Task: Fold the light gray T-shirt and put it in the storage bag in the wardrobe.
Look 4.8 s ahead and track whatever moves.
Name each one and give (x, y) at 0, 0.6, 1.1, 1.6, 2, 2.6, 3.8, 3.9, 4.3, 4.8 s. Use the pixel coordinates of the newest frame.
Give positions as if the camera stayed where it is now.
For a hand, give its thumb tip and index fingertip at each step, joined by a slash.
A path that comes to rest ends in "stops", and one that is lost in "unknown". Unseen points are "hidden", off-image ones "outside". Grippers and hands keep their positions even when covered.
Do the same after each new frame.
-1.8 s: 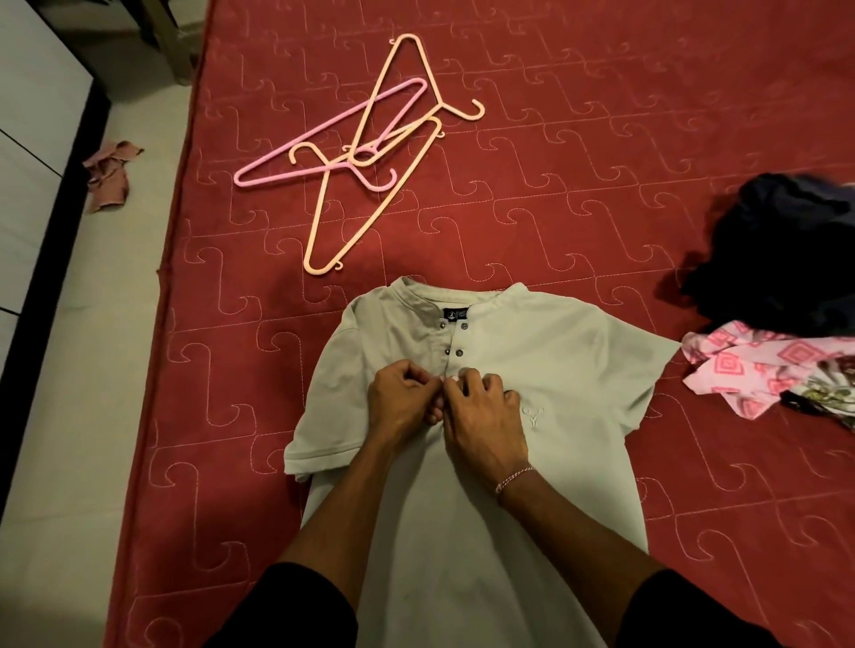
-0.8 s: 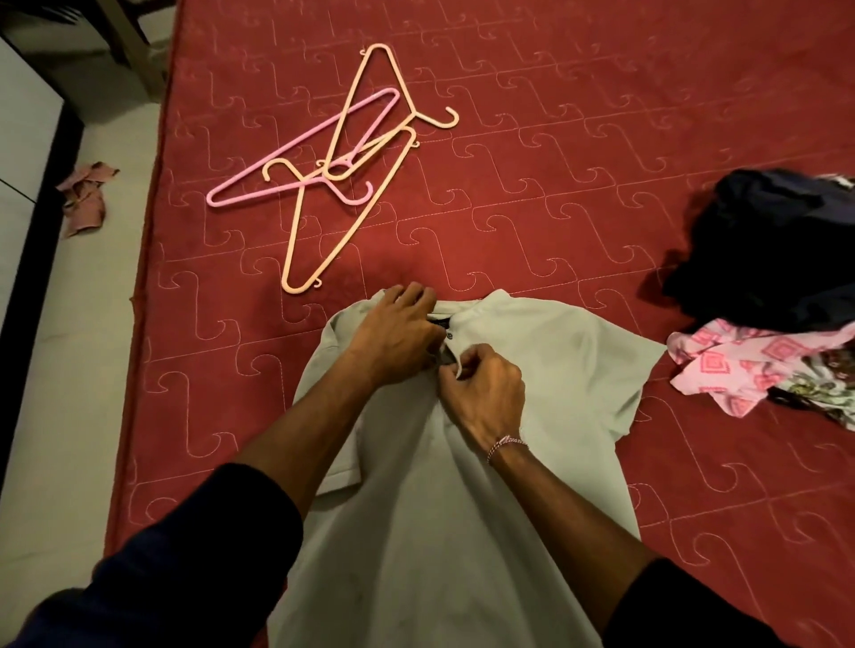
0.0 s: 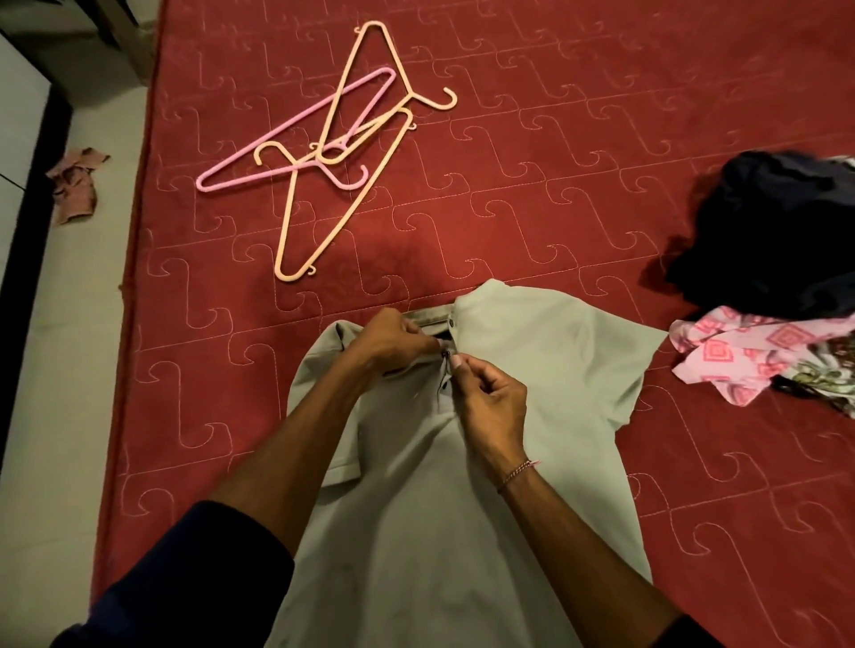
light gray T-shirt: (452, 508) (451, 508) (450, 507) (456, 505) (456, 508) (457, 510) (458, 510) (458, 510) (462, 520) (502, 587)
left hand: (446, 345)/(425, 358) (441, 353)/(431, 362) (429, 356)/(429, 364) (413, 342)/(406, 319) (424, 324)/(423, 322) (451, 337)/(453, 328) (444, 350)/(456, 344) (444, 346)/(452, 341) (432, 324)/(422, 326) (514, 371)/(515, 383)
right hand: (456, 361)/(456, 355) (454, 369)/(450, 359) (438, 374)/(437, 363) (456, 333)/(430, 297) (458, 331)/(453, 324) (472, 343)/(470, 339) (459, 350)/(461, 340) (460, 348)/(464, 336) (516, 326)/(549, 329) (532, 452)/(501, 412)

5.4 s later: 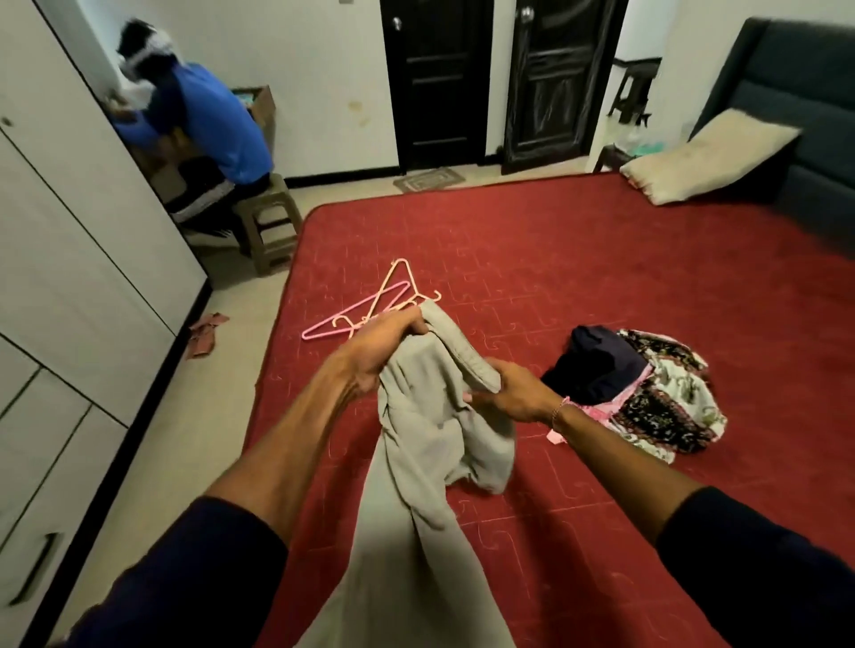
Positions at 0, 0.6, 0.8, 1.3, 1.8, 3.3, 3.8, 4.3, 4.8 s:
light gray T-shirt: (421, 494) (411, 451) (415, 468) (353, 586) outside (405, 498) (419, 477) (423, 478) (416, 472)
left hand: (428, 333)/(427, 335) (217, 224)/(233, 225) (59, 189)/(73, 202) outside outside (290, 358)/(281, 364) (344, 387)/(340, 392) (367, 388)/(353, 376) (487, 405)/(488, 389)
right hand: (464, 398)/(466, 374) (545, 207)/(536, 210) (552, 148)/(568, 156) (550, 197)/(559, 208) (695, 179)/(693, 177) (463, 342)/(473, 350) (451, 369)/(457, 376) (451, 376)/(452, 370) (507, 406)/(519, 398)

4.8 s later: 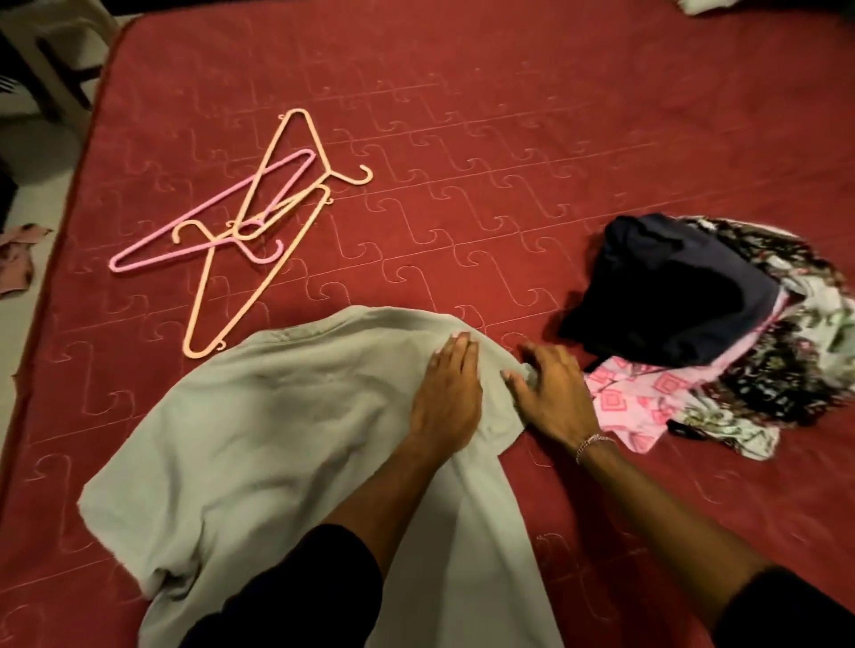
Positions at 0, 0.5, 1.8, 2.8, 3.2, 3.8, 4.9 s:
light gray T-shirt: (354, 514) (349, 505) (343, 496) outside outside outside outside
left hand: (470, 377)/(469, 344) (479, 368)/(462, 330) (478, 360)/(460, 320) outside outside outside outside
right hand: (506, 375)/(522, 355) (528, 332)/(519, 355) (534, 384)/(550, 350) outside outside outside outside

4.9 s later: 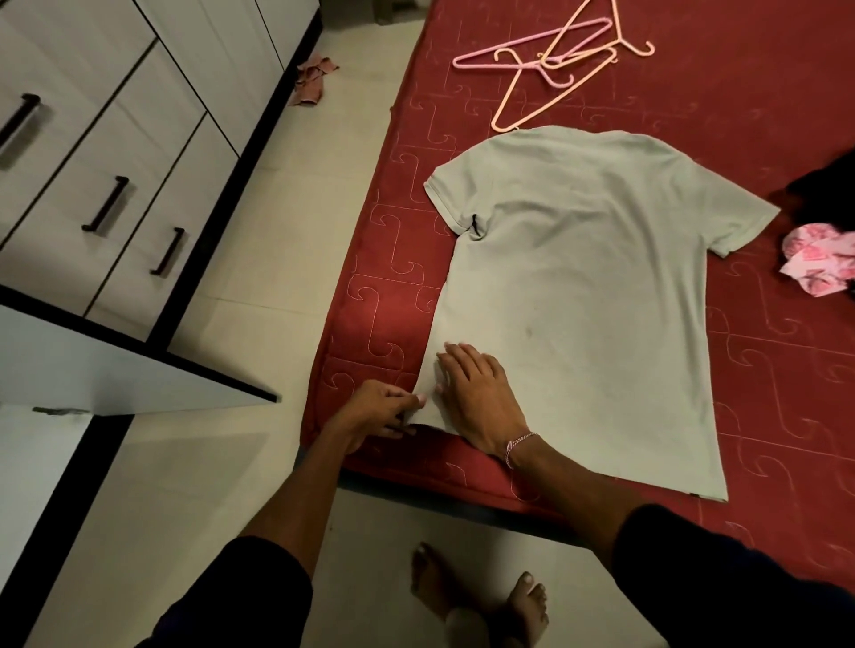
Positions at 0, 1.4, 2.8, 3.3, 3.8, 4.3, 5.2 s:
light gray T-shirt: (581, 301) (579, 285) (563, 248) (566, 250) (567, 260) (565, 275) (581, 287)
left hand: (424, 400)/(421, 406) (456, 215)/(453, 230) (410, 159)/(411, 170) (421, 165)/(411, 177) (406, 205)/(403, 212) (430, 292)/(423, 304) (462, 369)/(450, 363)
right hand: (441, 387)/(443, 354) (494, 227)/(494, 214) (474, 165)/(495, 143) (472, 166)/(485, 153) (434, 212)/(439, 198) (445, 262)/(458, 274) (491, 261)/(499, 270)

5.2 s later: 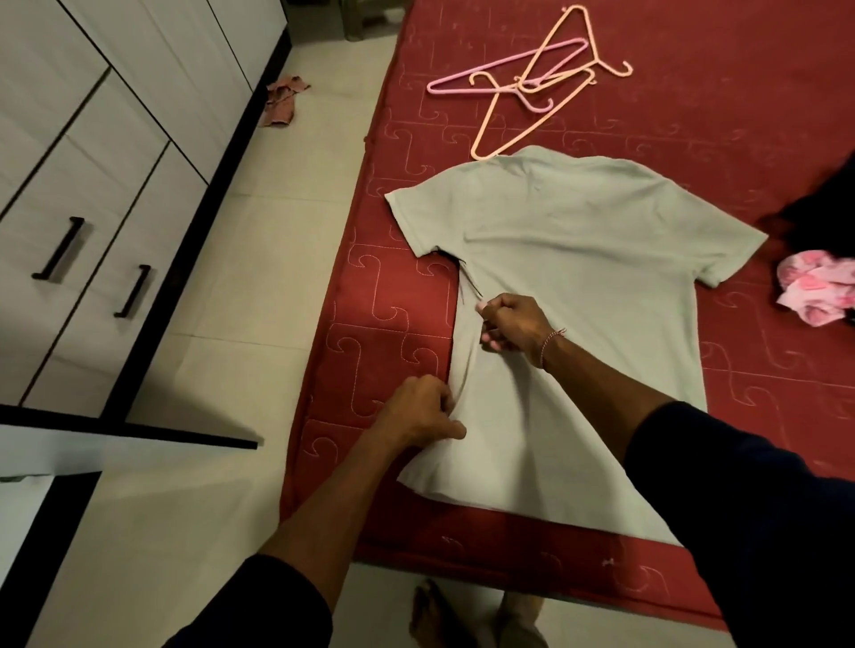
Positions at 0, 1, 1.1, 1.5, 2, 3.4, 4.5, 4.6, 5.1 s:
light gray T-shirt: (577, 334) (601, 320) (600, 320) (597, 327) (597, 328) (597, 300) (598, 284) stops
left hand: (455, 431)/(441, 426) (565, 460)/(538, 469) (557, 466)/(539, 465) (560, 515)/(529, 404) (499, 327)/(479, 318) (501, 200)/(505, 180) (518, 164)/(508, 164) (518, 164)/(509, 172) (517, 174)/(506, 177)
right hand: (479, 306)/(488, 317) (552, 336)/(564, 346) (545, 350)/(561, 360) (555, 370)/(553, 359) (532, 324)/(537, 320) (601, 187)/(594, 192) (538, 146)/(546, 143) (532, 134)/(543, 136) (510, 150)/(510, 151)

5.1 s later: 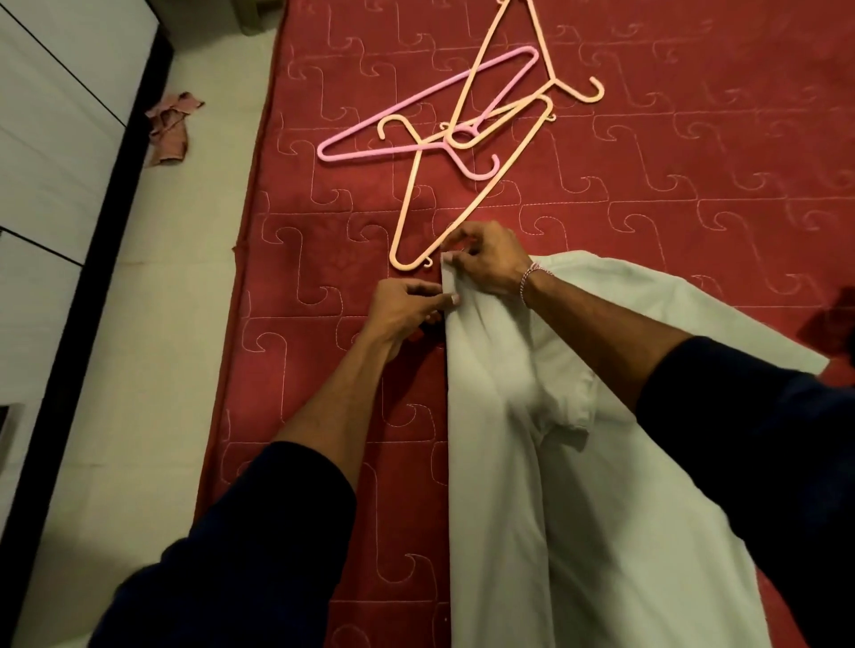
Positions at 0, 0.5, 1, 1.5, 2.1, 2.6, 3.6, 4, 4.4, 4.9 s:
light gray T-shirt: (594, 478) (593, 478) (585, 481) (579, 481) (578, 482) (591, 490) (587, 489) (587, 489) (587, 489) (601, 533)
left hand: (459, 298)/(444, 296) (449, 295)/(439, 290) (500, 312)/(477, 266) (515, 332)/(493, 289) (530, 340)/(504, 280) (490, 285)/(469, 333) (488, 315)/(479, 286) (515, 346)/(528, 303) (598, 456)/(611, 398) (690, 621)/(712, 558)
right hand: (445, 253)/(446, 252) (457, 302)/(464, 280) (545, 344)/(581, 309) (575, 330)/(576, 354) (579, 336)/(602, 356) (483, 389)/(506, 329) (458, 427)/(465, 384) (480, 432)/(485, 385) (659, 523)/(689, 490) outside

